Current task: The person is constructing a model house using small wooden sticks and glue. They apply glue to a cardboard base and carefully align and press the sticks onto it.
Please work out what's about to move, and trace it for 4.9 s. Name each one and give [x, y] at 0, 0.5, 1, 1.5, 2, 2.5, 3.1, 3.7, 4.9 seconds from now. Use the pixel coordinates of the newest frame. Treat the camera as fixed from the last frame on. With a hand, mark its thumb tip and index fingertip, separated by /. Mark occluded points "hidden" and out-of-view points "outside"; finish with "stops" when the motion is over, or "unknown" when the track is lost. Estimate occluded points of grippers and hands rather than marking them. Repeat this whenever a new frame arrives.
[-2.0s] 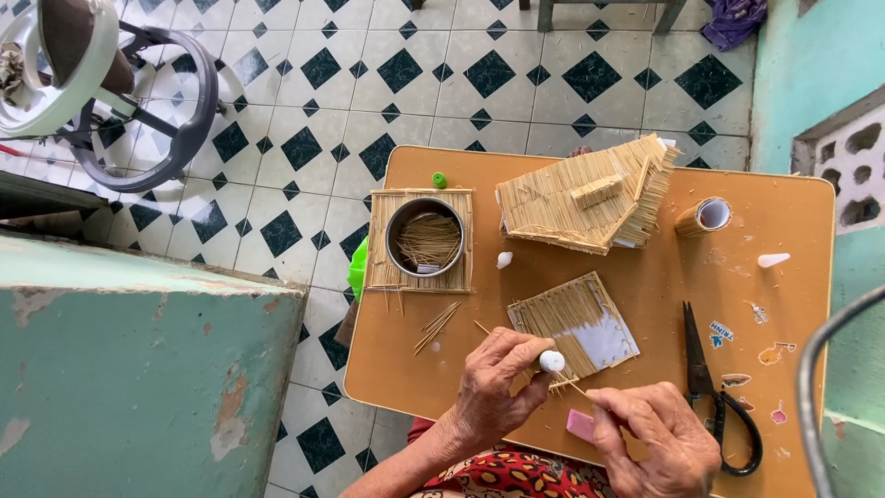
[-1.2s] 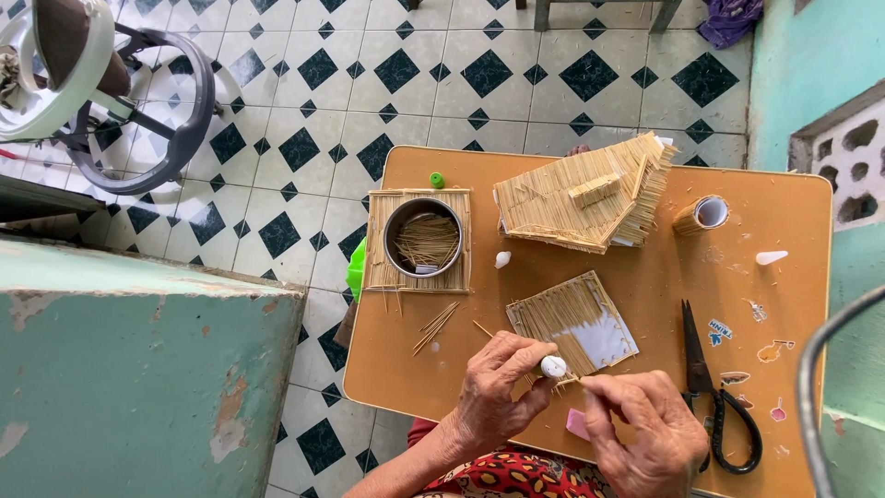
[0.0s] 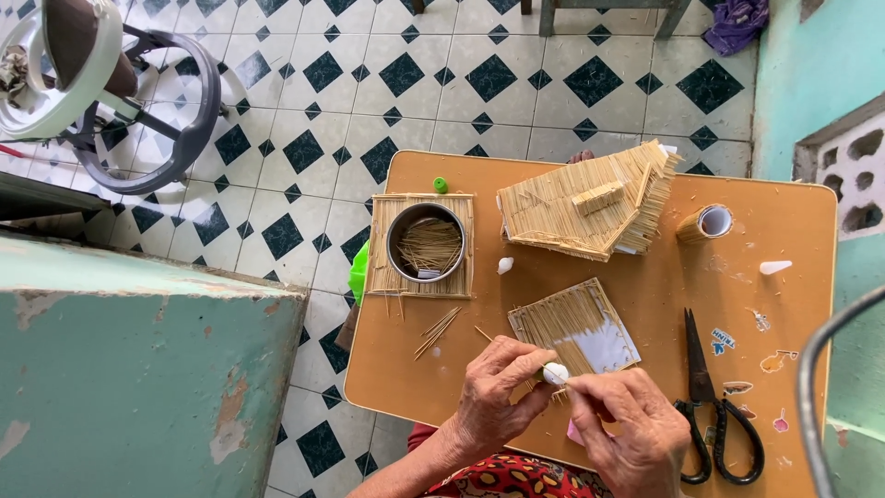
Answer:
left hand: [559, 374]/[555, 354] [561, 376]/[558, 354] [564, 379]/[560, 355] [557, 377]/[554, 353] [559, 381]/[557, 357] [555, 382]/[552, 358] [548, 385]/[553, 367] stops

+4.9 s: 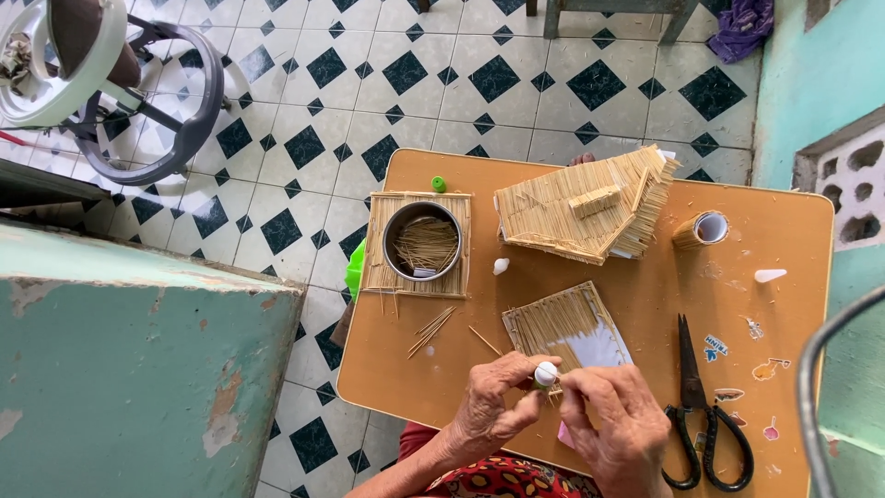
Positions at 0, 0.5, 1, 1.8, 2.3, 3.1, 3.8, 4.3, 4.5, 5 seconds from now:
green and white glue stick: [545, 376] [546, 382] [544, 378] [534, 380] [531, 376] [528, 370] [534, 370] [543, 368] [544, 369] [543, 378]
thin wooden stick: hidden [567, 371] [563, 370] [557, 367] [553, 366] [546, 371] [557, 367] [564, 368] [559, 371] [556, 380]
left hand: [538, 393]/[557, 362] [548, 390]/[569, 369] [541, 384]/[573, 366] [531, 384]/[565, 362] [530, 391]/[535, 374] [523, 374]/[540, 369] [532, 375]/[544, 369] [538, 375]/[549, 365] [541, 375]/[552, 366] [541, 383]/[553, 376]
right hand: [563, 380]/[567, 376] [576, 375]/[581, 374] [556, 375]/[568, 371] [564, 375]/[571, 368] [568, 376]/[572, 375] [564, 378]/[560, 378] [571, 380]/[572, 372] [586, 372]/[585, 374] [581, 379]/[585, 383] [572, 378]/[578, 385]

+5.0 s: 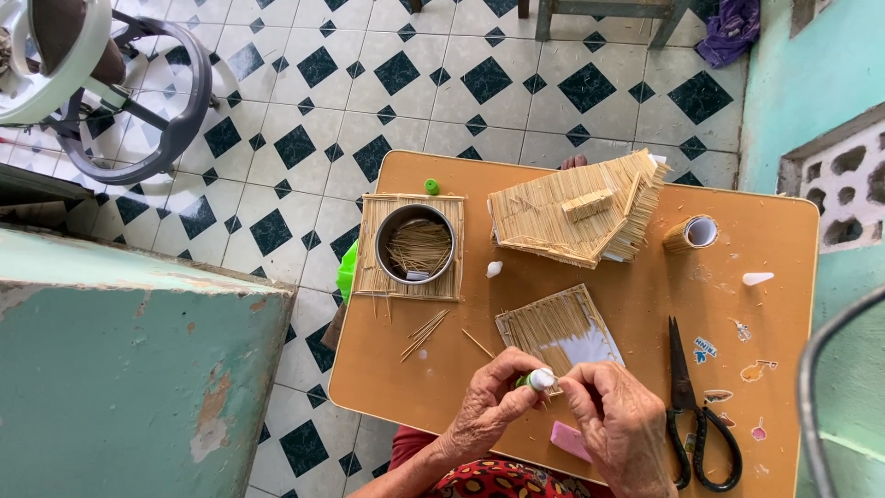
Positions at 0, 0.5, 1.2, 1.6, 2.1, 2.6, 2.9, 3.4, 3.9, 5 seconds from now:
green and white glue stick: [538, 380] [537, 377] [537, 382] [536, 385] [539, 382] [535, 383] [530, 383] [505, 372] [468, 324] [478, 303]
thin wooden stick: [550, 382] [549, 384] [542, 381] [547, 385] [550, 389] [543, 385] [552, 387] [571, 392] [610, 388] [597, 391]
left hand: [536, 386]/[548, 378] [533, 385]/[544, 376] [535, 384]/[547, 384] [536, 389]/[547, 384] [537, 388]/[547, 382] [533, 387]/[545, 382] [528, 389]/[543, 377] [505, 379]/[507, 359] [475, 329]/[463, 315] [478, 311]/[470, 291]
right hand: [567, 380]/[573, 388] [558, 387]/[567, 395] [564, 390]/[572, 403] [556, 387]/[564, 392] [563, 380]/[567, 381] [565, 393]/[569, 403] [574, 389]/[574, 401] [617, 407]/[598, 409] [634, 405]/[631, 411] [614, 412]/[615, 418]

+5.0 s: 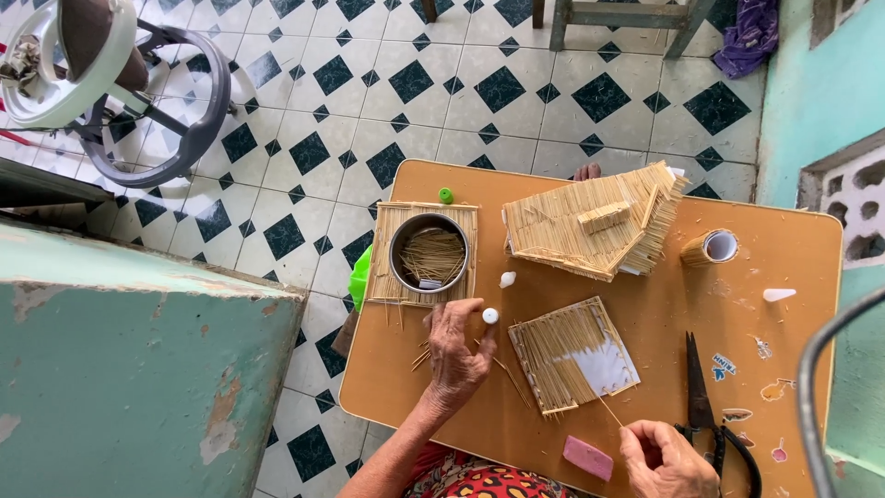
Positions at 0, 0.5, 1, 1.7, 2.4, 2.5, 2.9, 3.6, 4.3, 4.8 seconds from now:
thin wooden stick: [608, 409] [600, 398] [594, 387] [589, 386] [587, 387] [587, 386] [593, 393] hidden hidden hidden
left hand: [489, 325]/[481, 305] [566, 433]/[561, 401] [582, 446]/[555, 383] [591, 451]/[563, 381] [592, 449]/[562, 385] [593, 449]/[563, 386] [599, 451]/[589, 382] [603, 454]/[580, 383] stops
right hand: [625, 431]/[627, 438] [608, 412]/[616, 417] [603, 405]/[614, 411] [602, 402]/[611, 409] [598, 400]/[610, 406] [601, 403]/[610, 403] [604, 405]/[613, 408] [601, 403]/[613, 407] [593, 410]/[598, 398] [582, 415]/[595, 387]

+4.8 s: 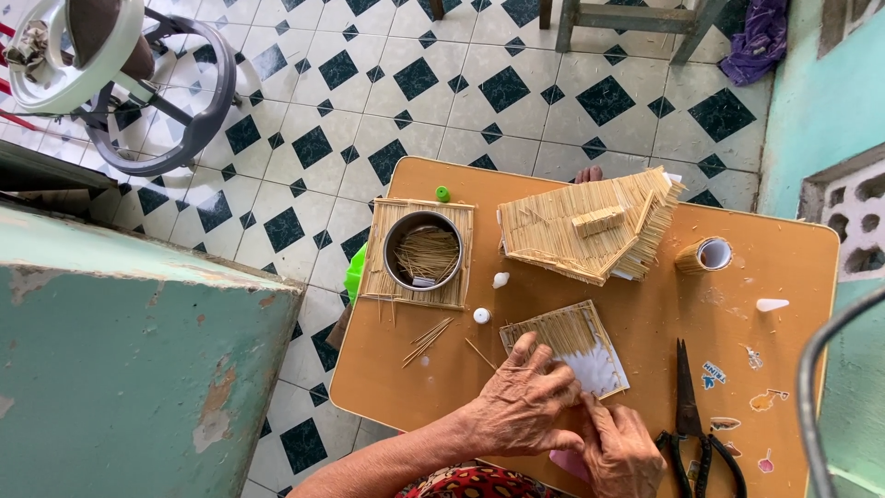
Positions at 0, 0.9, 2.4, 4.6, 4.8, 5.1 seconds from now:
left hand: [586, 452]/[571, 384] [588, 450]/[569, 392] [586, 452]/[569, 383] [427, 339]/[421, 330] [427, 339]/[419, 331] [422, 347]/[423, 333]
right hand: [572, 416]/[586, 388] [591, 419]/[587, 392] [569, 428]/[583, 386] [790, 394]/[804, 430] unknown

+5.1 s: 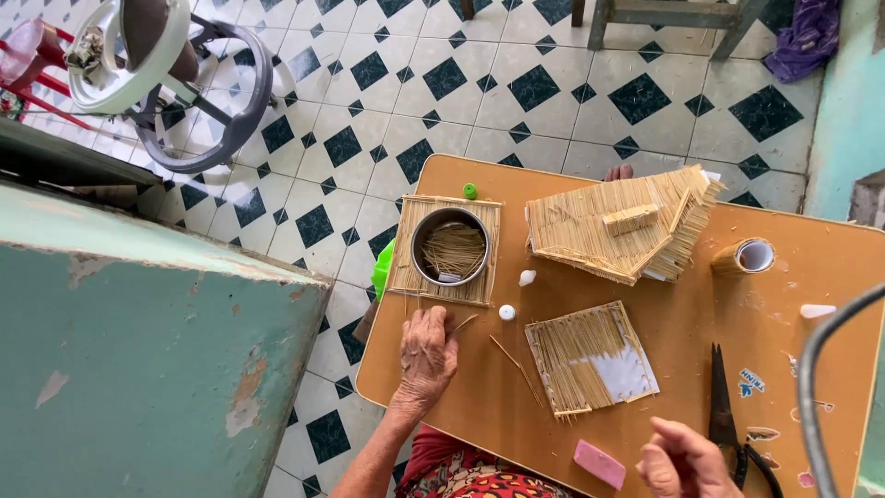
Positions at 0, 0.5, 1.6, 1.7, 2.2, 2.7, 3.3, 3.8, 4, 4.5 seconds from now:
thin wooden stick: hidden [466, 325] [575, 448] [586, 451] [594, 457] [600, 440] [607, 420] [617, 406] [614, 406] [603, 429]
left hand: [448, 341]/[448, 327] [446, 340]/[448, 324] [567, 449]/[572, 448] [576, 450]/[579, 450] [599, 458]/[585, 456] [602, 454]/[585, 445] [582, 398]/[583, 398] [593, 416]/[597, 423] [593, 414]/[597, 421] [571, 431]/[578, 434]
right hand: [650, 447]/[659, 421] [619, 442]/[622, 422] [584, 443]/[588, 432] [591, 445]/[596, 442] [601, 448]/[602, 460] [598, 448]/[604, 459] [634, 413]/[636, 424] [653, 394]/[639, 401] [645, 402]/[635, 393] [632, 420]/[629, 431]

